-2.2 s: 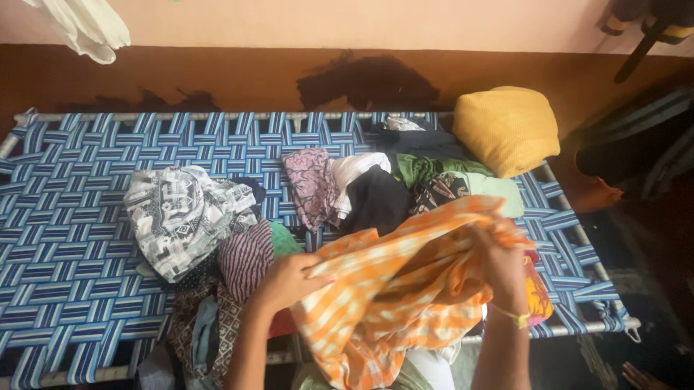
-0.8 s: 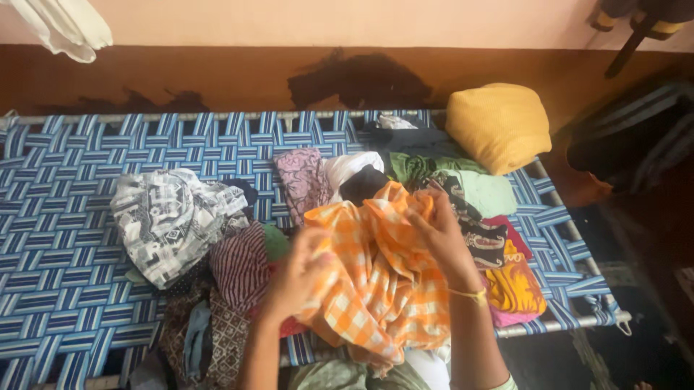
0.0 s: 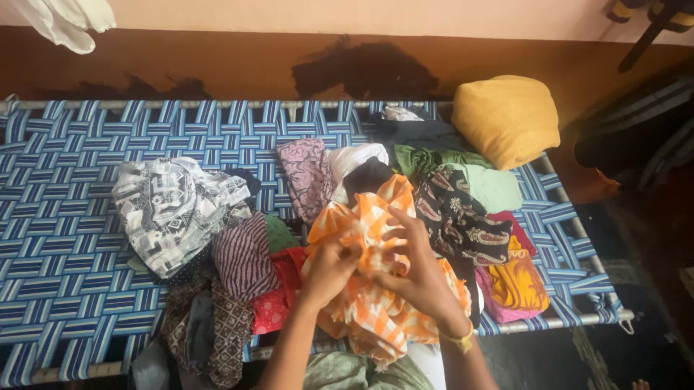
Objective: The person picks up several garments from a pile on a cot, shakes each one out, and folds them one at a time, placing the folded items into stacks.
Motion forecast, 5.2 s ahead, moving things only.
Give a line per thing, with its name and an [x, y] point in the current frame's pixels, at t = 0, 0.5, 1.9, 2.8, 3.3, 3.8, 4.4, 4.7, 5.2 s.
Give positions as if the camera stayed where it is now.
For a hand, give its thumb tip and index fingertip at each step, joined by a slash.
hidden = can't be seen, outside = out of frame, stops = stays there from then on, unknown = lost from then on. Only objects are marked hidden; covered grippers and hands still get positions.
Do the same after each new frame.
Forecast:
orange and white checked cloth: [374, 271] [373, 269] [420, 280] [448, 263] [459, 266] [415, 266] [428, 273] [436, 265] [423, 258]
left hand: [366, 249]/[368, 244] [328, 223]/[321, 213] [359, 224]/[373, 215] [406, 219]/[404, 199] [384, 214]/[381, 202] [404, 214]/[403, 210] [378, 265]/[360, 250] [324, 249]/[306, 238] [313, 265]/[307, 264]
right hand: [374, 274]/[387, 210] [409, 311]/[391, 295] [535, 260]/[525, 248] [614, 247]/[606, 261] [646, 234]/[643, 227] [530, 195]/[509, 167] [517, 197]/[510, 189] [578, 171]/[576, 170] [560, 177]/[555, 178]

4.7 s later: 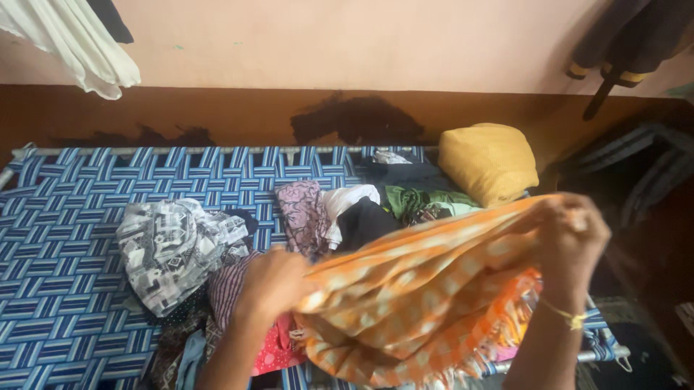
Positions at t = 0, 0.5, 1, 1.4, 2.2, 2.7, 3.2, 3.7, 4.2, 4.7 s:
orange and white checked cloth: [423, 298] [412, 293] [411, 301] [404, 296] [370, 292] [369, 316] [360, 298] [375, 321] [355, 212] [373, 192]
left hand: [317, 287]/[300, 278] [307, 305]/[300, 305] [284, 280]/[278, 272] [232, 259]/[232, 244] [242, 232]/[229, 224] [374, 282]/[351, 249] [385, 334]/[386, 320] [330, 293]/[323, 272] [247, 168]/[241, 154] [306, 126]/[269, 96]
right hand: [541, 205]/[539, 203] [528, 211]/[524, 212] [542, 219]/[539, 220] [534, 223]/[531, 225] [467, 209]/[468, 203] [387, 279]/[376, 247] [373, 225]/[385, 213] [396, 226]/[398, 230] [444, 150]/[434, 129] [449, 150]/[472, 91]

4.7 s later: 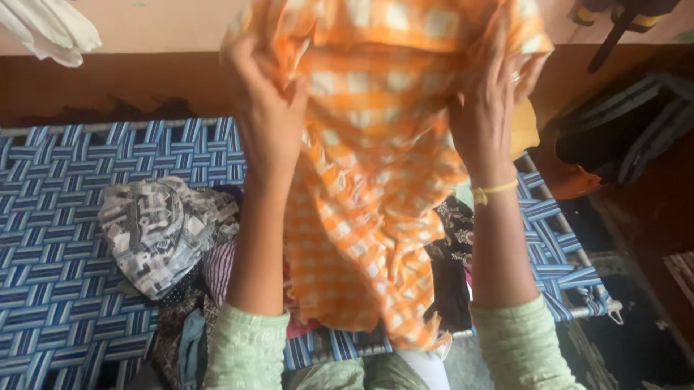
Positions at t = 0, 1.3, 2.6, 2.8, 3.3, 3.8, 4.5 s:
orange and white checked cloth: [374, 152] [359, 227] [348, 255] [366, 228] [358, 252] [373, 216] [439, 162]
left hand: [300, 77]/[256, 39] [252, 190]/[270, 163] [232, 221]/[238, 224] [276, 175]/[270, 171] [358, 200]/[347, 169] [357, 236]/[345, 208] [353, 244]/[343, 209]
right hand: [458, 105]/[489, 32] [532, 158]/[520, 171] [527, 219]/[528, 202] [475, 163]/[487, 159] [372, 195]/[364, 148] [413, 141]/[424, 105] [543, 85]/[590, 41]

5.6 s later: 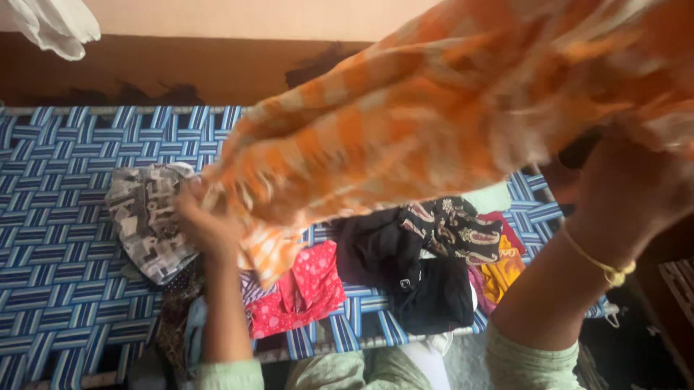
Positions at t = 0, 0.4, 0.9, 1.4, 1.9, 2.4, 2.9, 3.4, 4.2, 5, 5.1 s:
orange and white checked cloth: [423, 130] [487, 160] [479, 246] [449, 202] [436, 258] [343, 266] [346, 275] [346, 272] [347, 270] [143, 195] [157, 215]
left hand: [232, 197]/[211, 188] [359, 282]/[365, 270] [378, 262]/[365, 248] [282, 201]/[275, 189] [395, 313]/[394, 283] [409, 343]/[392, 317] [353, 305]/[356, 296] [311, 249]/[313, 248] [320, 280]/[298, 259] [123, 215]/[132, 216] [141, 222]/[149, 236]
right hand: [668, 118]/[675, 103] [639, 130]/[648, 114] [608, 177]/[611, 163] [589, 217]/[586, 202] [577, 269]/[561, 248] [393, 248]/[381, 229] [384, 268]/[378, 283] [390, 268]/[386, 249] [372, 285]/[359, 266] [372, 275]/[366, 269] [370, 279]/[364, 274]

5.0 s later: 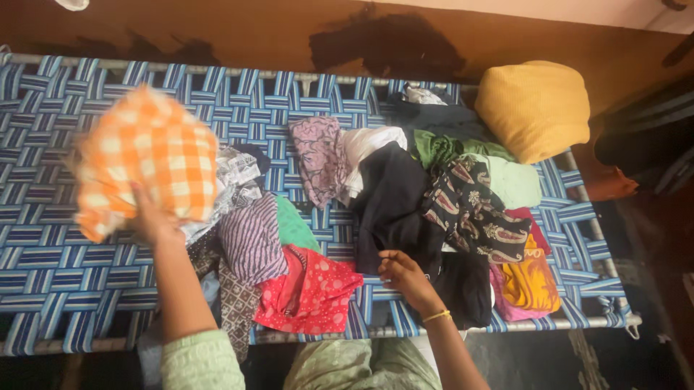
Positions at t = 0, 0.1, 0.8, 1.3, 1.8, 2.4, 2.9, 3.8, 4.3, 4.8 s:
orange and white checked cloth: [150, 163] [165, 183] [163, 173] [163, 183] stops
purple striped garment: [252, 239] [252, 239] [252, 239] [252, 239] [252, 239] [252, 233] [248, 225] [143, 173] [146, 166] [163, 162]
pink garment with dark swirl print: [318, 158] [318, 158] [318, 158] [318, 158] [318, 158] [318, 158] [318, 158] [318, 158] [318, 158] [311, 139]
left hand: [129, 185]/[139, 184] [149, 191]/[158, 204] [162, 200]/[75, 238] [250, 225]/[216, 200] [290, 265]/[260, 234] [275, 256]/[250, 244] [254, 243]/[231, 228] [190, 197]/[154, 171] [215, 203]/[174, 195] [222, 206]/[192, 201]
right hand: [388, 263]/[382, 255] [385, 267]/[379, 260] [388, 272]/[391, 257] [382, 269]/[381, 260] [376, 270]/[373, 261] [372, 273]/[371, 262] [372, 282]/[370, 274] [371, 284]/[367, 278] [320, 201]/[323, 178] [324, 182]/[323, 155]

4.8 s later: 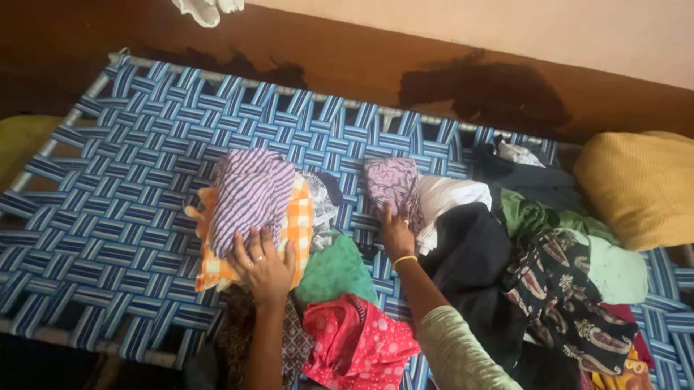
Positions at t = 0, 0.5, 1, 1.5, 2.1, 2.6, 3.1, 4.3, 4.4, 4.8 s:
purple striped garment: [252, 198] [225, 231] [225, 231] [225, 231] [225, 231] [225, 231] hidden hidden hidden hidden
pink garment with dark swirl print: [393, 190] [387, 217] [215, 220] [198, 290] stops
red floral garment: [356, 342] [356, 342] [356, 342] [356, 342] [357, 376] [362, 320] [257, 215] [266, 201] stops
left hand: [290, 240]/[264, 231] [290, 241]/[261, 226] [285, 240]/[255, 219] [284, 242]/[260, 217] [292, 253]/[267, 225] [335, 336]/[308, 288] [236, 217]/[221, 201] [263, 229]/[228, 204] [283, 237]/[251, 209] [372, 328]/[357, 297]
right hand: [388, 225]/[392, 196] [408, 206]/[407, 201] [281, 245]/[268, 229] [335, 269]/[330, 255] [376, 371]/[368, 340] [376, 339]/[364, 317] [370, 334]/[361, 303] [486, 348]/[527, 332] [461, 346]/[493, 331] [505, 360]/[546, 352]

